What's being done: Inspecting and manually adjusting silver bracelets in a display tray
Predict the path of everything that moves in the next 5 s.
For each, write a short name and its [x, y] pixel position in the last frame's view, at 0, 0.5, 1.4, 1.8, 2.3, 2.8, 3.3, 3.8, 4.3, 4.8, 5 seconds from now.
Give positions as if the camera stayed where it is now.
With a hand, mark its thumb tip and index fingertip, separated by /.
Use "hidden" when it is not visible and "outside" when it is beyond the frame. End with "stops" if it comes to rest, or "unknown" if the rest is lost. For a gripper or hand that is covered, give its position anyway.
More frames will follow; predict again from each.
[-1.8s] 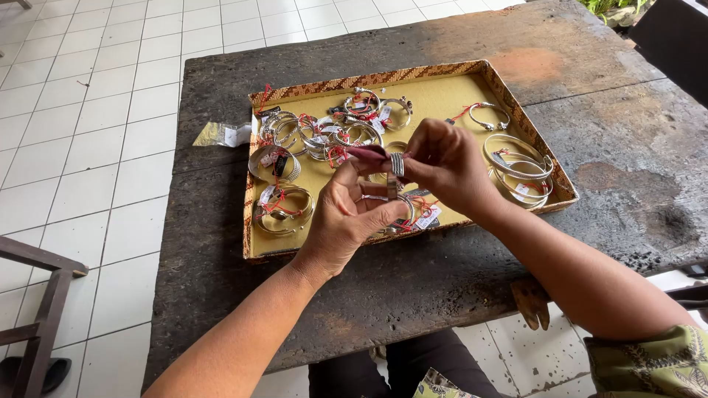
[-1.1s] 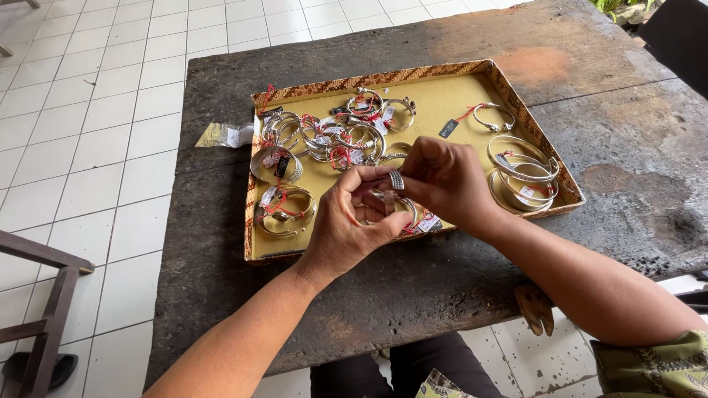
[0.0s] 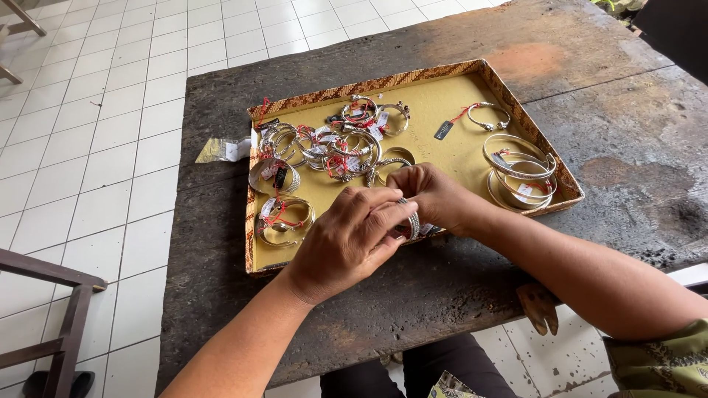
wide patterned silver cuff bracelet: [409, 221] [391, 202] [377, 215] [375, 191] [410, 220] [380, 210] [391, 213] [402, 221] [383, 210] [400, 223] [384, 213]
maroon polishing cloth: [398, 230] [363, 203] [360, 191] [358, 185] [418, 232] [358, 193] [411, 230] [412, 236] [360, 199] [409, 234] [401, 218]
left hand: [399, 232]/[414, 207] [409, 232]/[390, 190] [374, 198]/[382, 195] [391, 221]/[377, 181] [398, 230]/[423, 215] [386, 211]/[381, 186] [392, 228]/[400, 189] [393, 228]/[411, 210] [390, 224]/[383, 191] [388, 226]/[401, 205] [394, 228]/[390, 186]
right hand: [379, 220]/[386, 211] [376, 200]/[385, 181] [380, 193]/[386, 173] [379, 187]/[384, 176] [375, 227]/[378, 221] [379, 192]/[400, 184] [372, 214]/[382, 216] [374, 221]/[384, 222] [379, 189]/[406, 188] [377, 225]/[384, 224] [372, 203]/[387, 199]

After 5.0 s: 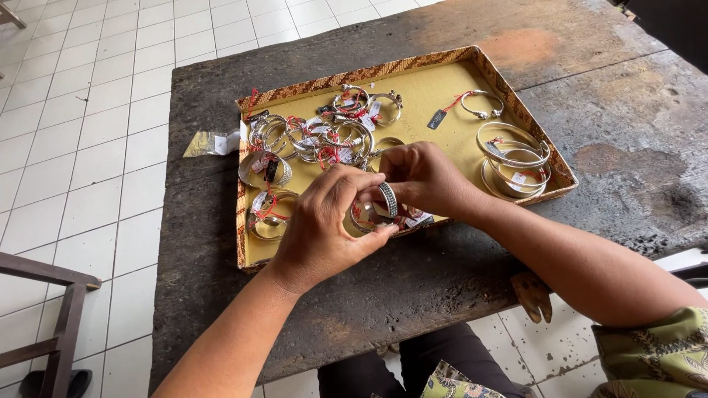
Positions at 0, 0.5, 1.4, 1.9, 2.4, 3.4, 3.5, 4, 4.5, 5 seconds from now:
wide patterned silver cuff bracelet: [379, 205] [377, 211] [401, 213] [383, 195] [366, 209] [353, 183] [355, 185] [347, 175] [360, 184] [351, 177]
maroon polishing cloth: [396, 210] [357, 194] [422, 225] [358, 193] [365, 177] [367, 179] [363, 175] [358, 198] [381, 178] [368, 205]
left hand: [389, 220]/[385, 177] [381, 203]/[385, 187] [387, 213]/[414, 211] [401, 227]/[379, 172] [359, 181]/[383, 178] [339, 155]/[363, 170] [349, 163]/[366, 173] [350, 163]/[353, 163] [348, 162]/[356, 164] [353, 163]/[360, 166]
right hand: [367, 195]/[382, 191] [375, 178]/[376, 173] [372, 218]/[381, 220] [375, 188]/[390, 174] [376, 172]/[373, 169] [370, 189]/[374, 187] [371, 187]/[374, 189] [368, 201]/[369, 201] [377, 181]/[379, 190] [362, 214]/[367, 208]

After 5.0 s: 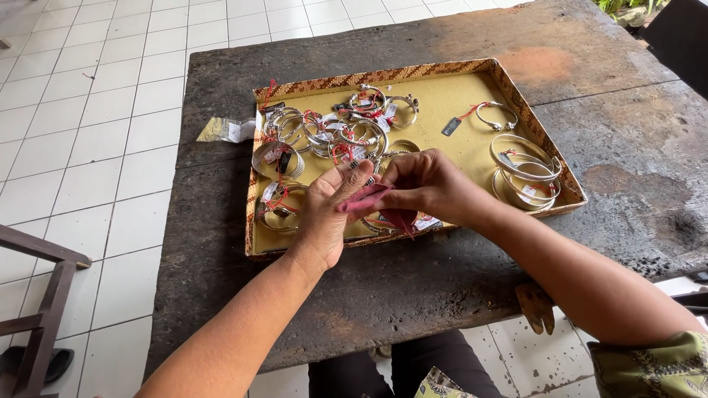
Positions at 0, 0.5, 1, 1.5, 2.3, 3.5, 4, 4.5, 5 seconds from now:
wide patterned silver cuff bracelet: [363, 175] [374, 183] [369, 180] [357, 186] [370, 178] [372, 168] [382, 179] [402, 184] [390, 182]
maroon polishing cloth: [378, 203] [414, 177] [384, 209] [380, 182] [389, 164] [382, 167] [394, 171] [409, 149] [396, 173]
left hand: [367, 160]/[372, 164] [360, 158]/[373, 167] [360, 156]/[379, 168] [350, 157]/[363, 163] [406, 194]/[381, 155] [401, 186]/[370, 149] [411, 193]/[387, 154] [415, 203]/[393, 157] [410, 203]/[390, 161]
right hand: [372, 212]/[378, 207] [406, 179]/[405, 174] [376, 209]/[377, 209] [382, 190]/[388, 196] [381, 176]/[385, 182] [383, 176]/[388, 172] [389, 169]/[390, 169] [405, 146]/[401, 150] [398, 173]/[391, 173]

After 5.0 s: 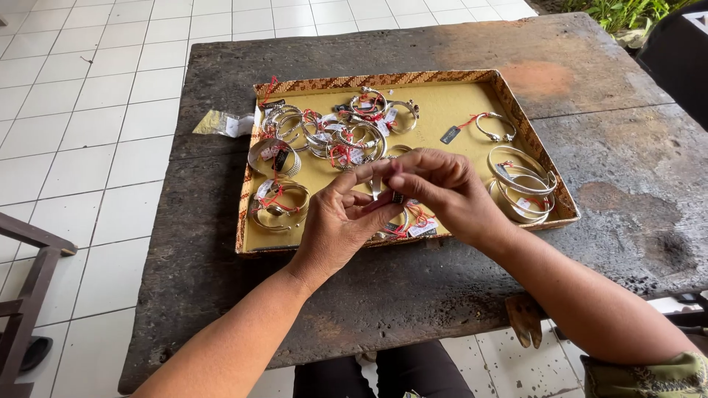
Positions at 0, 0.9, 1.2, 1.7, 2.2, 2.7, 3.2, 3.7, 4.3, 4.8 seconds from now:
wide patterned silver cuff bracelet: [385, 188] [397, 197] [383, 184] [387, 184] [380, 175] [379, 185] [379, 188] [389, 189] [373, 176] [374, 172]
maroon polishing cloth: [392, 180] [399, 167] [398, 166] [392, 170] [381, 181] [380, 174] [378, 175] [408, 153] [376, 189] [373, 183]
left hand: [404, 211]/[386, 167] [411, 221]/[395, 172] [391, 199]/[377, 157] [406, 213]/[389, 161] [402, 206]/[381, 155] [403, 209]/[385, 172] [404, 209]/[382, 171] [409, 220]/[385, 166] [396, 197]/[372, 162] [401, 198]/[377, 149]
right hand: [394, 180]/[386, 179] [396, 169]/[390, 168] [393, 171]/[386, 170] [394, 173]/[389, 164] [387, 182]/[384, 175] [385, 182]/[385, 176] [380, 178]/[382, 175] [406, 149]/[405, 147] [380, 187]/[377, 180] [379, 183]/[379, 177]

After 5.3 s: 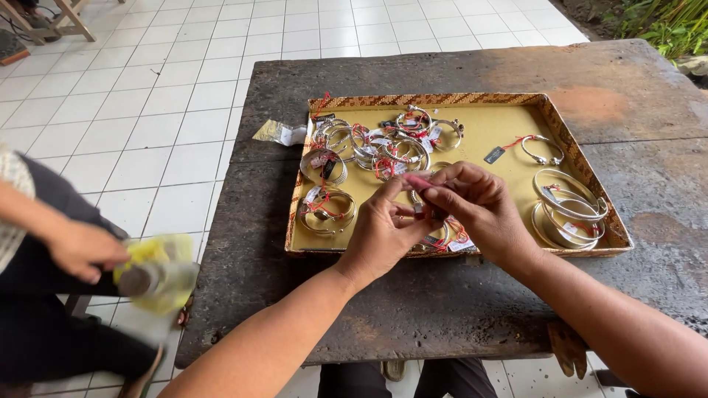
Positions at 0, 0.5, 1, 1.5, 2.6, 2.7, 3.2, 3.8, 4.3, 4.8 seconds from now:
wide patterned silver cuff bracelet: [420, 201] [419, 191] [414, 182] [418, 193] [436, 204] [426, 194] [430, 211] [425, 208] [414, 190] [409, 183]
maroon polishing cloth: [419, 185] [421, 188] [448, 178] [416, 185] [452, 178] [459, 176] [441, 199] [436, 200] [428, 210] [430, 195]
left hand: [447, 220]/[431, 183] [435, 208]/[418, 172] [433, 203]/[410, 153] [443, 213]/[425, 174] [450, 232]/[432, 178] [444, 220]/[423, 160] [448, 231]/[431, 185] [440, 225]/[428, 183] [432, 211]/[411, 169] [432, 210]/[402, 159]
right hand: [423, 189]/[425, 186] [421, 194]/[425, 188] [445, 170]/[445, 169] [425, 194]/[425, 192] [448, 170]/[450, 164] [457, 164]/[460, 161] [433, 189]/[437, 188] [429, 193]/[433, 195] [422, 198]/[423, 195] [430, 199]/[432, 192]

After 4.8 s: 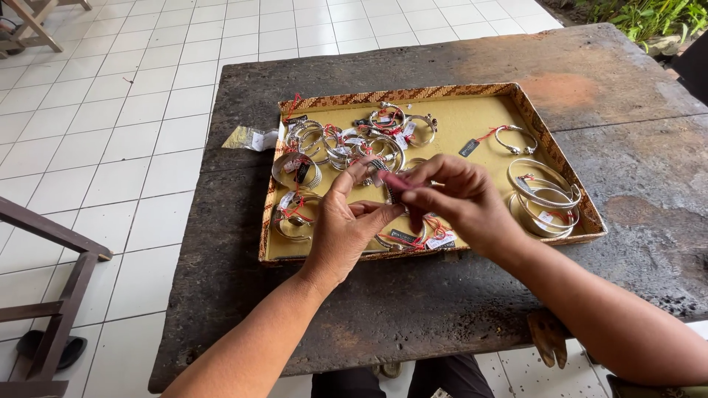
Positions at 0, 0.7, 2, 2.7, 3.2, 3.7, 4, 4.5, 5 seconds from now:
wide patterned silver cuff bracelet: [383, 181] [389, 193] [393, 202] [387, 200] [394, 206] [399, 204] [401, 191] [417, 198] [391, 175]
maroon polishing cloth: [402, 193] [396, 185] [406, 182] [409, 206] [400, 193] [404, 208] [413, 193] [408, 187] [423, 161]
left hand: [406, 208]/[375, 158] [420, 216]/[401, 174] [414, 221]/[399, 174] [417, 218]/[395, 176] [392, 196]/[398, 199] [400, 199]/[402, 202] [408, 204]/[402, 209] [418, 220]/[413, 226] [390, 193]/[394, 195]
right hand: [402, 198]/[404, 190] [397, 187]/[402, 183] [404, 184]/[412, 180] [398, 204]/[403, 193] [416, 181]/[392, 162] [403, 186]/[388, 177] [414, 183]/[396, 168] [409, 187]/[401, 173] [435, 144]/[437, 140]

